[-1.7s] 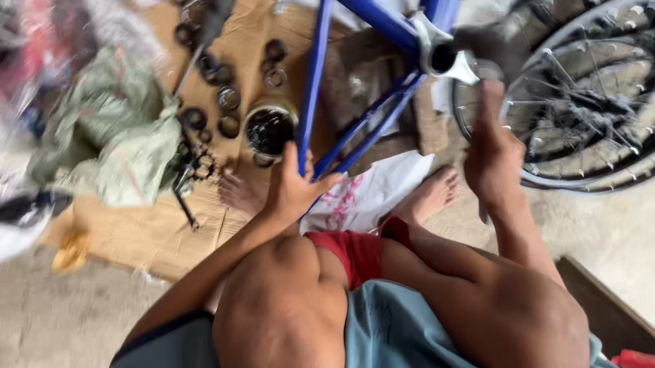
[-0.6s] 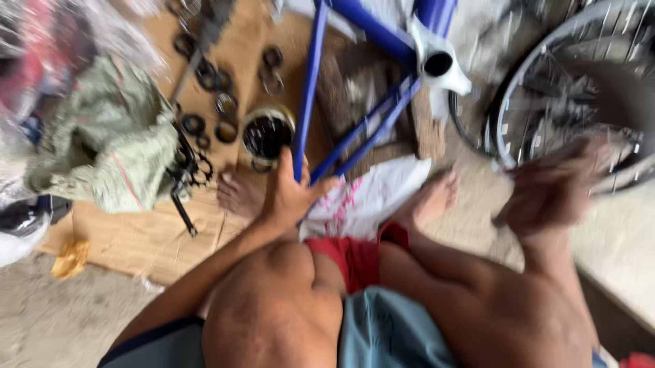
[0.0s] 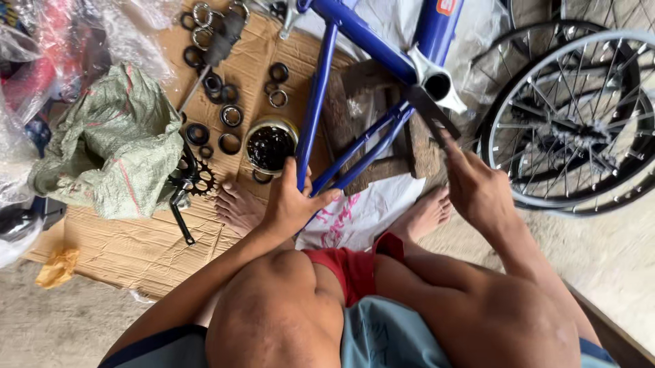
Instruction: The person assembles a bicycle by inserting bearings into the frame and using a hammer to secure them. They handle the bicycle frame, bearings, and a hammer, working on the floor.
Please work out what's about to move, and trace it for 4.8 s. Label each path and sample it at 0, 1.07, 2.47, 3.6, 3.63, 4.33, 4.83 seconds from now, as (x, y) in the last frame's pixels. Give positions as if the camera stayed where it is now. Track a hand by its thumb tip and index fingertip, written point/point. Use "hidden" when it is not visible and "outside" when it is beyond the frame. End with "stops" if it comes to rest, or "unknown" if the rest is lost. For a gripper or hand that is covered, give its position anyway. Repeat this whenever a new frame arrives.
blue bicycle frame: (374, 49) (377, 57) (371, 45) (377, 31) (377, 29) (400, 24) (400, 24)
claw hammer: (442, 129) (481, 110) (441, 208) stops
left hand: (338, 193)/(307, 175) (336, 193)/(304, 175) (310, 163)/(298, 143) outside outside (418, 102)/(443, 77) (439, 125)/(469, 99)
right hand: (463, 171)/(458, 163) (480, 160)/(482, 127) (435, 207)/(437, 203) (389, 59)/(389, 18) (391, 57)/(390, 18) outside outside

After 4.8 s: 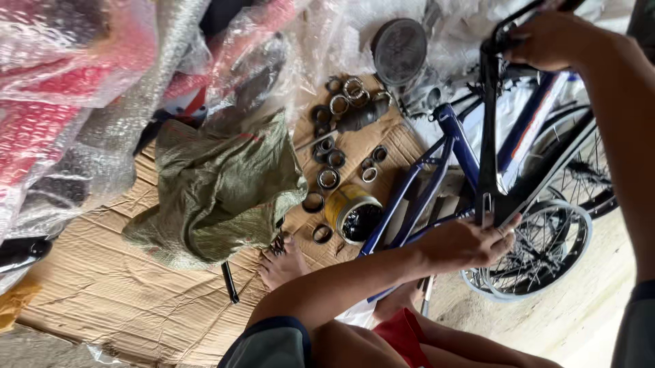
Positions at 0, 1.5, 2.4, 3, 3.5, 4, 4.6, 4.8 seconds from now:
blue bicycle frame: (463, 153) (463, 153) (449, 154) (433, 133) (456, 149) (600, 248) (511, 161) (492, 171)
black bicycle frame: (496, 138) (479, 134) stops
green woven sack: (220, 189) (155, 190) (197, 186) stops
black bearing cup ring: (313, 201) (313, 201) (313, 201) (313, 201) (318, 197) (536, 245) (559, 220) (536, 214)
left hand: (486, 241)/(514, 233) (163, 185)/(169, 157) (253, 168)/(258, 147) (271, 183)/(269, 146) (320, 205)/(310, 176) (519, 249)/(512, 205) (538, 219)/(543, 190) (519, 216)/(520, 189)
right hand: (490, 53)/(497, 26) (492, 196)/(494, 187) (475, 199)/(496, 179) (442, 160)/(459, 149) (461, 173)/(470, 162) (627, 251)/(608, 227) (492, 178)/(470, 166) (469, 195)/(459, 186)

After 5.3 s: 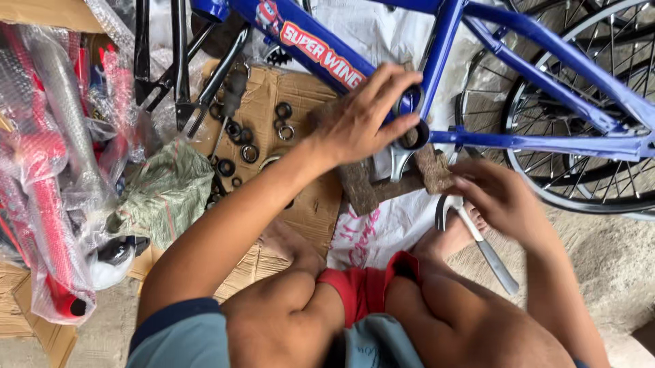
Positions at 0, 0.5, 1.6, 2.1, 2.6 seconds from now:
blue bicycle frame: (438, 56) (423, 56) (411, 44) (420, 37) (425, 31)
black bearing cup ring: (409, 100) (402, 119) (412, 82) (415, 77) (415, 77)
left hand: (417, 122)/(416, 79) (405, 132)/(402, 87) (411, 99)/(413, 59) (420, 98)/(417, 51) (424, 94)/(419, 52)
right hand: (459, 176)/(451, 161) (515, 133)/(494, 111) (522, 56)/(519, 41) (525, 55)/(515, 34) (526, 48)/(522, 31)

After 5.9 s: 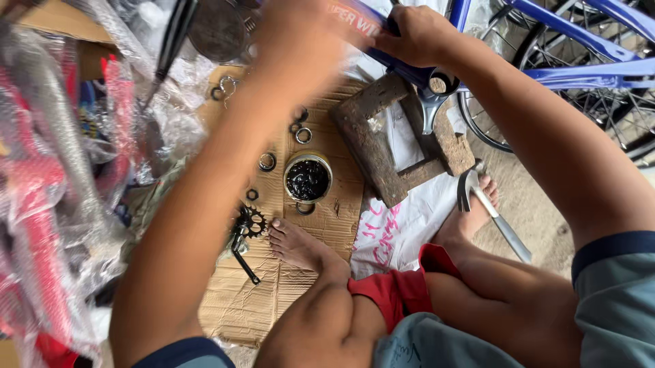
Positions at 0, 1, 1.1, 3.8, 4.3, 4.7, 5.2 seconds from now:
blue bicycle frame: (445, 41) (447, 55) (449, 49) (497, 34) (359, 142) (244, 233) (391, 204)
claw hammer: (491, 212) (475, 207) (476, 206) outside (648, 185) (590, 178) hidden
black bicycle frame: (179, 31) (236, 84) (236, 84) (236, 84) hidden hidden hidden
left hand: (367, 40)/outside (440, 116)/(430, 72) (441, 115)/(428, 70) (412, 44)/(425, 10) unknown
right hand: (365, 49)/(385, 31) (474, 221)/(483, 200) (478, 221)/(486, 198) outside outside/(647, 158) (488, 173)/(485, 181) (456, 213)/(456, 217)

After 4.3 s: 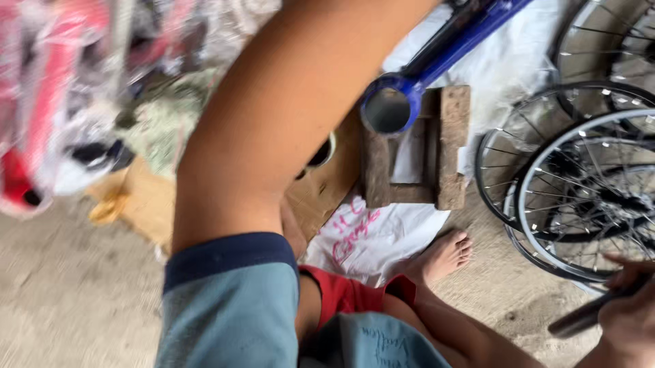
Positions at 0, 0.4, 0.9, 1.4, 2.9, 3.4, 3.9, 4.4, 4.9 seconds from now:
blue bicycle frame: (372, 137) (233, 162) (374, 218) (221, 202) (357, 175) (360, 152) (358, 156) (359, 156) (357, 138)
claw hammer: (604, 307) (561, 285) hidden hidden (463, 232) (430, 205) (485, 238) (459, 221) (459, 222)
right hand: (645, 286)/(618, 288) (474, 235)/(466, 242) (426, 257)/(425, 261) (465, 244)/(472, 241) (460, 264)/(464, 240) (437, 238)/(440, 214) (471, 259)/(491, 241) (455, 257)/(469, 231) (452, 258)/(466, 232)

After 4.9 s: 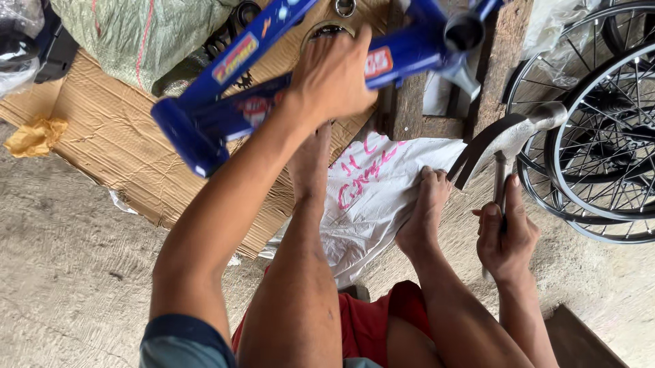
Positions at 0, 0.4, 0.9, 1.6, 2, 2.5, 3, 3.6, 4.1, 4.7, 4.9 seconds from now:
blue bicycle frame: (389, 59) (379, 93) (366, 85) (375, 89) (374, 86) (375, 88) (371, 88) (375, 89) (373, 88) (380, 88) (381, 83)
claw hammer: (506, 164) (485, 155) (459, 123) (501, 97) (470, 80) (513, 106) (573, 133) (491, 106) (446, 99) (516, 114) (543, 145)
left hand: (366, 86)/(359, 37) (363, 115)/(355, 67) (336, 100)/(338, 69) (349, 95)/(354, 66) (347, 93)/(348, 51) (348, 90)/(351, 59) (345, 97)/(347, 69) (347, 99)/(348, 73) (346, 103)/(348, 67) (359, 108)/(357, 61) (359, 131)/(346, 98)
right hand: (492, 205)/(514, 175) (482, 192)/(495, 165) (473, 167)/(474, 137) (493, 164)/(505, 127) (483, 147)/(469, 121) (499, 175)/(500, 161) (526, 172)/(538, 134) (499, 148)/(507, 118) (474, 143)/(467, 103) (501, 150)/(524, 109) (527, 177)/(555, 144)

